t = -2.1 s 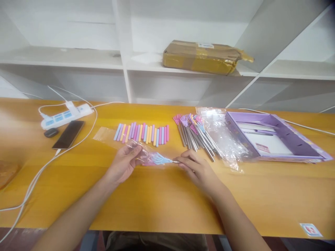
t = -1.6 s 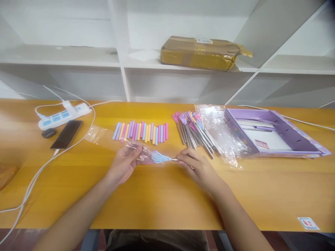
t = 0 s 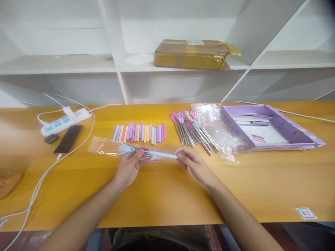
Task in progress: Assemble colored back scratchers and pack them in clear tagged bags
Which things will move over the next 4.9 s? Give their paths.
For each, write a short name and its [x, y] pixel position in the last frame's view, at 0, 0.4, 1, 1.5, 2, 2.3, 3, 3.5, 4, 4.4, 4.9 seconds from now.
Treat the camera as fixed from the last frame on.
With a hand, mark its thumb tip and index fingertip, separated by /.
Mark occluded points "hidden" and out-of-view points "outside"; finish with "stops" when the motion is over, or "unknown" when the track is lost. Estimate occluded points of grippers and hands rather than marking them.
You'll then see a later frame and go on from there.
blue back scratcher with blue grip: [148, 152] [140, 155] [131, 152] [138, 152] [137, 153] [140, 153] [141, 159] [145, 160] [148, 178] [152, 186] [147, 185]
clear plastic sleeve bag: [128, 151] [128, 154] [131, 152] [137, 152] [131, 150] [137, 149] [139, 155] [142, 156] [147, 175] [151, 184] [147, 185]
left hand: [143, 149]/[145, 149] [148, 155]/[151, 154] [149, 153]/[153, 154] [154, 156]/[154, 155] [165, 174]/[159, 164] [165, 176]/[157, 170] [153, 182]/[160, 166] [159, 177]/[165, 168] [140, 154]/[142, 152] [142, 150]/[139, 147] [141, 146]/[141, 143]
right hand: [177, 154]/[176, 156] [171, 159]/[174, 160] [171, 157]/[166, 156] [170, 175]/[171, 172] [161, 172]/[162, 170] [160, 170]/[162, 170] [157, 174]/[158, 178] [163, 172]/[162, 177] [165, 209]/[162, 206] [164, 217]/[163, 217] [165, 175]/[170, 186]

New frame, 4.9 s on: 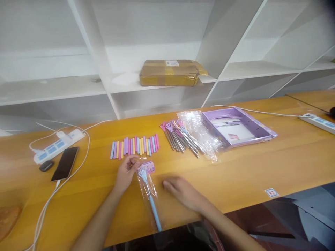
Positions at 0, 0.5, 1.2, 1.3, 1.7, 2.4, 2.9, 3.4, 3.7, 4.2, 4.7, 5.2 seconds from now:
blue back scratcher with blue grip: [150, 197] [150, 200] [150, 203] [150, 204] [152, 207] [154, 212] [154, 213] [155, 208] stops
clear plastic sleeve bag: [149, 197] [151, 202] [150, 203] [150, 204] [151, 205] [153, 208] [154, 209] [155, 204] stops
small pink and purple tag: [148, 167] [147, 166] [149, 166] [150, 167] [157, 160] [150, 166] [150, 159] [152, 158] [152, 160] [151, 161] [151, 165] [151, 168]
left hand: [140, 162]/[139, 158] [140, 161]/[139, 162] [137, 159]/[136, 157] [138, 160]/[136, 157] [145, 167]/[139, 162] [140, 163]/[137, 161] [143, 165]/[147, 164] [140, 164]/[148, 160] [140, 163]/[148, 158] stops
right hand: [163, 184]/[169, 194] [152, 166]/[152, 163] [154, 161]/[157, 167] [154, 161]/[158, 166] [162, 157]/[164, 163] [155, 170]/[153, 168] [157, 161]/[152, 162] [156, 160]/[155, 157] [157, 159]/[156, 159] [155, 160]/[155, 159] [156, 162]/[152, 162] [160, 161]/[154, 163]

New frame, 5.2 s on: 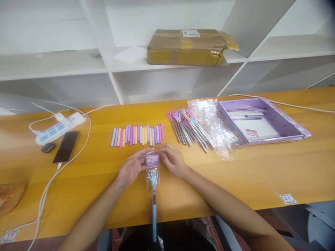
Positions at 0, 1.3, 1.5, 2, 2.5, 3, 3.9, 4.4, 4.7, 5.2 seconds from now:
blue back scratcher with blue grip: [154, 202] [156, 208] [156, 208] [156, 206] [187, 174] [262, 107] [237, 120] stops
clear plastic sleeve bag: [154, 199] [156, 204] [155, 204] [156, 201] [187, 171] [260, 106] [236, 119] stops
small pink and purple tag: [152, 160] [154, 167] [154, 167] [155, 162] [200, 142] [264, 80] hidden hidden hidden hidden
left hand: [137, 155]/[151, 149] [153, 164]/[153, 159] [152, 164]/[152, 161] [154, 164]/[151, 162] [147, 158]/[148, 155] [148, 170]/[145, 165] [153, 182]/[151, 176] [149, 186]/[148, 179] [149, 187]/[148, 180] [155, 182]/[147, 179]
right hand: [162, 154]/[156, 155] [159, 169]/[154, 167] [156, 169]/[156, 167] [155, 168]/[154, 160] [190, 171]/[187, 174] [258, 98]/[259, 105] [252, 107]/[245, 108] [212, 127]/[209, 126] [213, 129]/[212, 130] [212, 129]/[212, 130]

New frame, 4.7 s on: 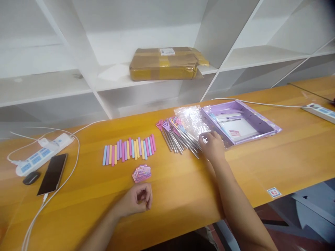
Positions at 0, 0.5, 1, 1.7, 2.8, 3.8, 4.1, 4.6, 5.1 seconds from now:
telescopic scratcher rod with blue claw: hidden [196, 142] [190, 142] [199, 138] [188, 148] [172, 165] [174, 167] [172, 162] [165, 162]
light blue handle grip: [105, 155] [105, 155] [105, 155] [105, 155] [124, 164] [143, 175] [142, 175] [143, 177] [137, 174]
left hand: [146, 208]/[144, 200] [150, 201]/[143, 199] [133, 205]/[134, 200] [105, 158]/[101, 154] [121, 169]/[125, 161] [137, 180]/[141, 174] [136, 180]/[140, 174] [137, 183]/[142, 176] [131, 178]/[134, 172]
right hand: [200, 137]/[199, 137] [199, 137]/[200, 137] [192, 139]/[191, 140] [195, 138]/[196, 138] [186, 149]/[184, 152] [176, 154]/[174, 162] [179, 157]/[174, 166] [185, 154]/[176, 155] [186, 146]/[182, 152]

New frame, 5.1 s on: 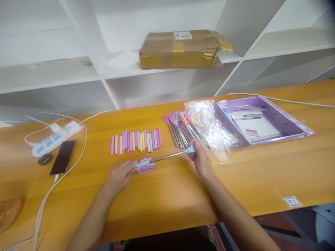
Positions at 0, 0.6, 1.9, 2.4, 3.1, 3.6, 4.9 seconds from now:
telescopic scratcher rod with blue claw: [171, 155] [171, 157] [166, 168] [164, 161] [160, 176] [176, 182] [168, 186]
light blue handle grip: [141, 165] [144, 166] [150, 172] [148, 166] [136, 183] [89, 202] [154, 192]
left hand: [135, 168]/[138, 163] [137, 170]/[141, 163] [143, 176]/[148, 171] [143, 170]/[148, 168] [133, 183]/[147, 173] [84, 203]/[97, 196] [146, 193]/[149, 189]
right hand: [195, 141]/[189, 147] [193, 144]/[186, 149] [182, 157]/[179, 163] [174, 155]/[172, 151] [169, 177]/[170, 174] [259, 164]/[246, 162] [199, 183]/[189, 179]

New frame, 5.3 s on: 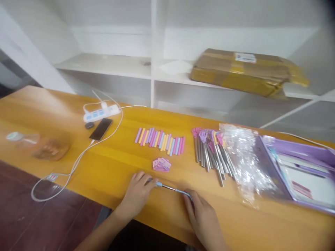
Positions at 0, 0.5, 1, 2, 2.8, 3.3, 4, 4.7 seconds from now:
telescopic scratcher rod with blue claw: [170, 188] [167, 186] [192, 190] [186, 191] [198, 193] [171, 187] [165, 188] [154, 182]
light blue handle grip: [157, 183] [155, 183] [136, 175] [128, 171] [125, 175] [157, 187] [152, 187] [143, 186]
left hand: [153, 184]/[157, 182] [153, 182]/[155, 181] [124, 171]/[128, 169] [127, 172]/[121, 173] [125, 177]/[126, 174] [158, 190]/[158, 186] [153, 191]/[154, 188] [144, 188]/[145, 187]
right hand: [186, 196]/[184, 195] [183, 194]/[180, 192] [260, 212]/[251, 205] [298, 234]/[278, 217] [312, 228]/[304, 217] [193, 196]/[186, 190] [184, 192]/[180, 192] unknown

